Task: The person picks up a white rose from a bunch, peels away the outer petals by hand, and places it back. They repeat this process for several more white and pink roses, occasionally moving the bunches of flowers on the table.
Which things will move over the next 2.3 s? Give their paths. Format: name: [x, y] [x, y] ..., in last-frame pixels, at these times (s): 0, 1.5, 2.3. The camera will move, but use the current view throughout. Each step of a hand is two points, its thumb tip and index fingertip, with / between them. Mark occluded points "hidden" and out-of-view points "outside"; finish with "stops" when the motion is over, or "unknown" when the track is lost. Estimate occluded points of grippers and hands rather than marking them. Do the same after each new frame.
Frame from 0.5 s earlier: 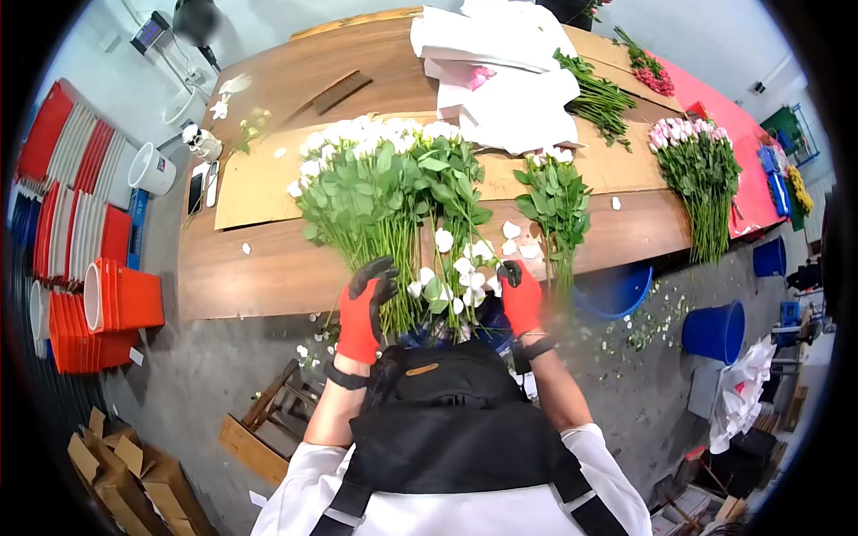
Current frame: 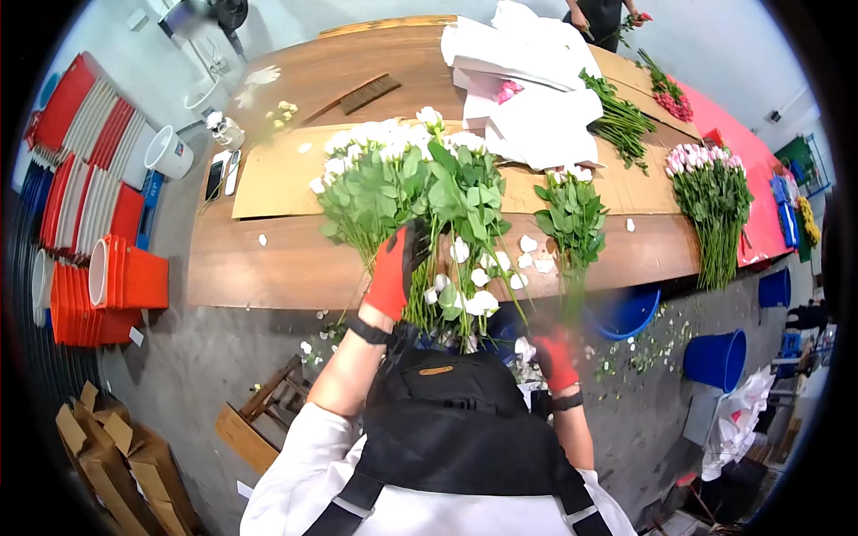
white rose with leafy stem: [430, 181] [484, 266] [499, 284]
left hand: [407, 229]/[421, 220] [466, 277]/[468, 261] [478, 308]/[483, 293]
right hand: [534, 337]/[529, 325] [525, 324]/[536, 289] [561, 289]/[556, 281]

